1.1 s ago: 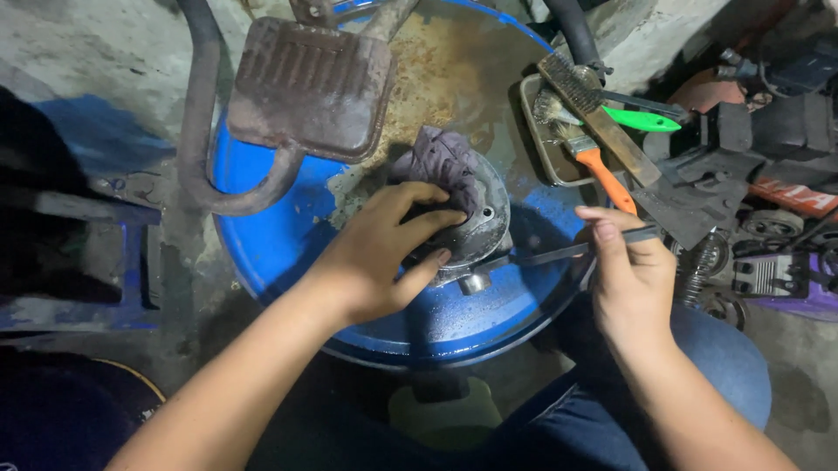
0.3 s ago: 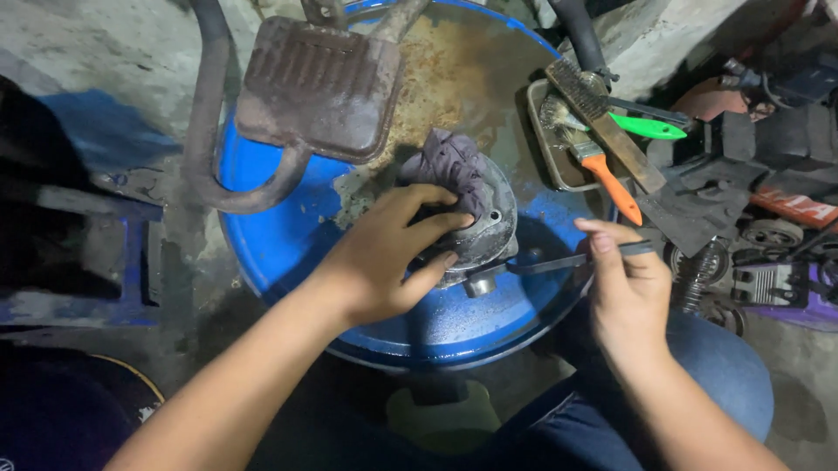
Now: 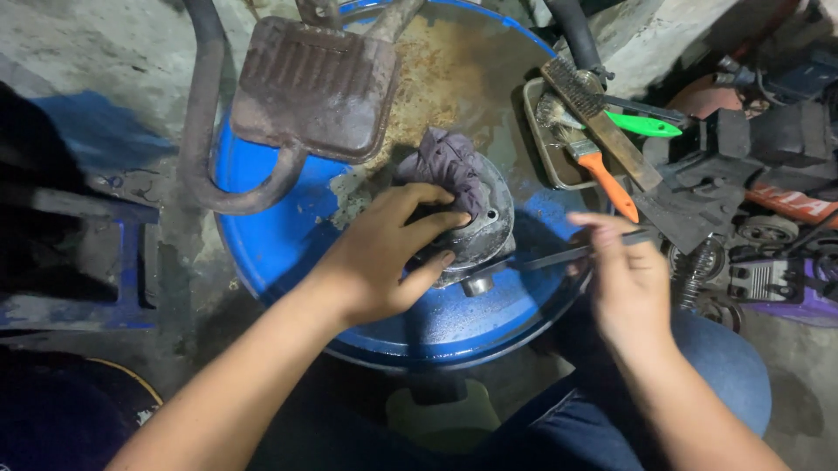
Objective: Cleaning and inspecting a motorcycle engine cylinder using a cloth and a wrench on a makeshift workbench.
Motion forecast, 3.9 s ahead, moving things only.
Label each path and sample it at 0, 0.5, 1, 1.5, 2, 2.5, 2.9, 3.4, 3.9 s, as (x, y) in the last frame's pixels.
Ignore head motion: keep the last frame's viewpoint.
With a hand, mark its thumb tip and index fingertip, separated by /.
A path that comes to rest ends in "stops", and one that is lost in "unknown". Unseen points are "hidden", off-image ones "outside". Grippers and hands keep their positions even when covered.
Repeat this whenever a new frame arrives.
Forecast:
long flat dark metal file: (570, 254) (579, 250) (552, 261) (518, 272) (531, 267) (570, 257) (579, 258) (571, 262) (523, 271)
right hand: (596, 231)/(569, 224) (617, 224)/(585, 222) (595, 236)/(561, 227) (558, 250)/(532, 244) (566, 246)/(545, 237) (602, 229)/(576, 224) (612, 234)/(595, 216) (604, 239)/(582, 223) (566, 245)/(543, 232)

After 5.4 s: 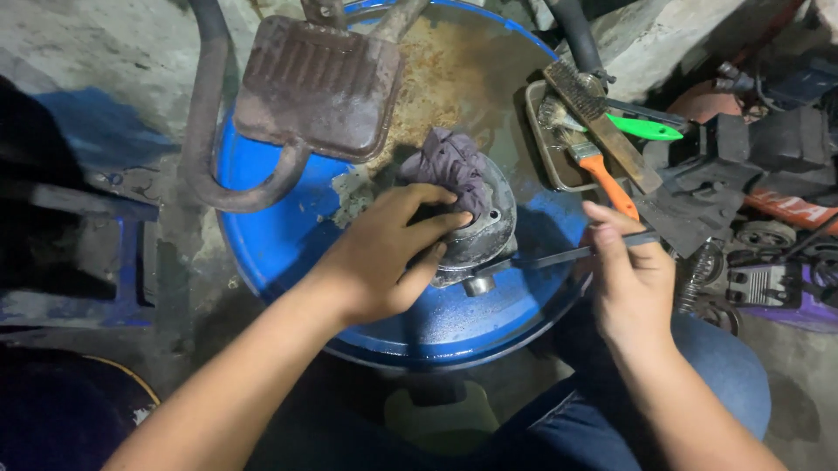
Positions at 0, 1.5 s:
long flat dark metal file: (572, 255) (526, 271)
right hand: (595, 232)/(582, 214) (561, 245)/(541, 249)

